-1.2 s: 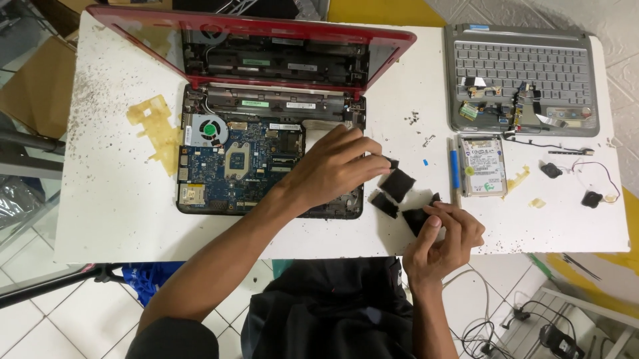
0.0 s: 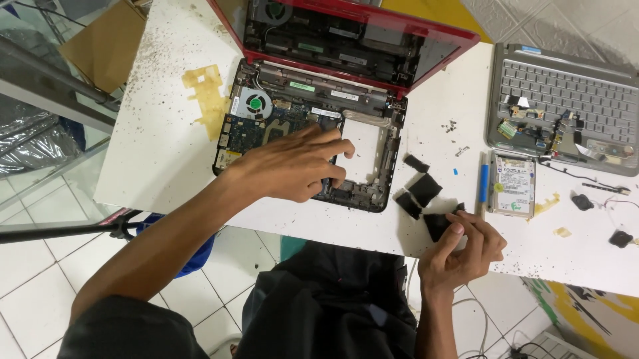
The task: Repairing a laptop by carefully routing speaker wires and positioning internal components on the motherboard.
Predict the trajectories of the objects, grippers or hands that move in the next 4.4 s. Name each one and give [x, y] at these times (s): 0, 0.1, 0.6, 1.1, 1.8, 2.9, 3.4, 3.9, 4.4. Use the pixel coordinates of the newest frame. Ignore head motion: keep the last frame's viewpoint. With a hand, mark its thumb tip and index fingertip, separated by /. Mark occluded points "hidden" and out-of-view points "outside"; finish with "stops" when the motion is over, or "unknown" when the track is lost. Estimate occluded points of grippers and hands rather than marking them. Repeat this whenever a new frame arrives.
blue-handled screwdriver: [483, 191] [483, 191] [483, 191] [483, 191] [483, 191] [528, 188] [479, 212] [463, 213] [461, 212]
left hand: [315, 178]/[327, 188] [318, 196]/[327, 190] [312, 215]/[327, 184] [322, 212]/[325, 187] [333, 177]/[342, 152] [348, 132]/[355, 127] [360, 128]/[365, 104] [360, 122]/[354, 101] [359, 117]/[351, 104]
right hand: [459, 225]/[450, 219] [461, 224]/[450, 219] [459, 224]/[446, 221] [458, 223]/[445, 218] [509, 206]/[506, 221] [511, 217]/[495, 212] [443, 217]/[439, 208] [431, 208]/[428, 199] [426, 209]/[424, 200]

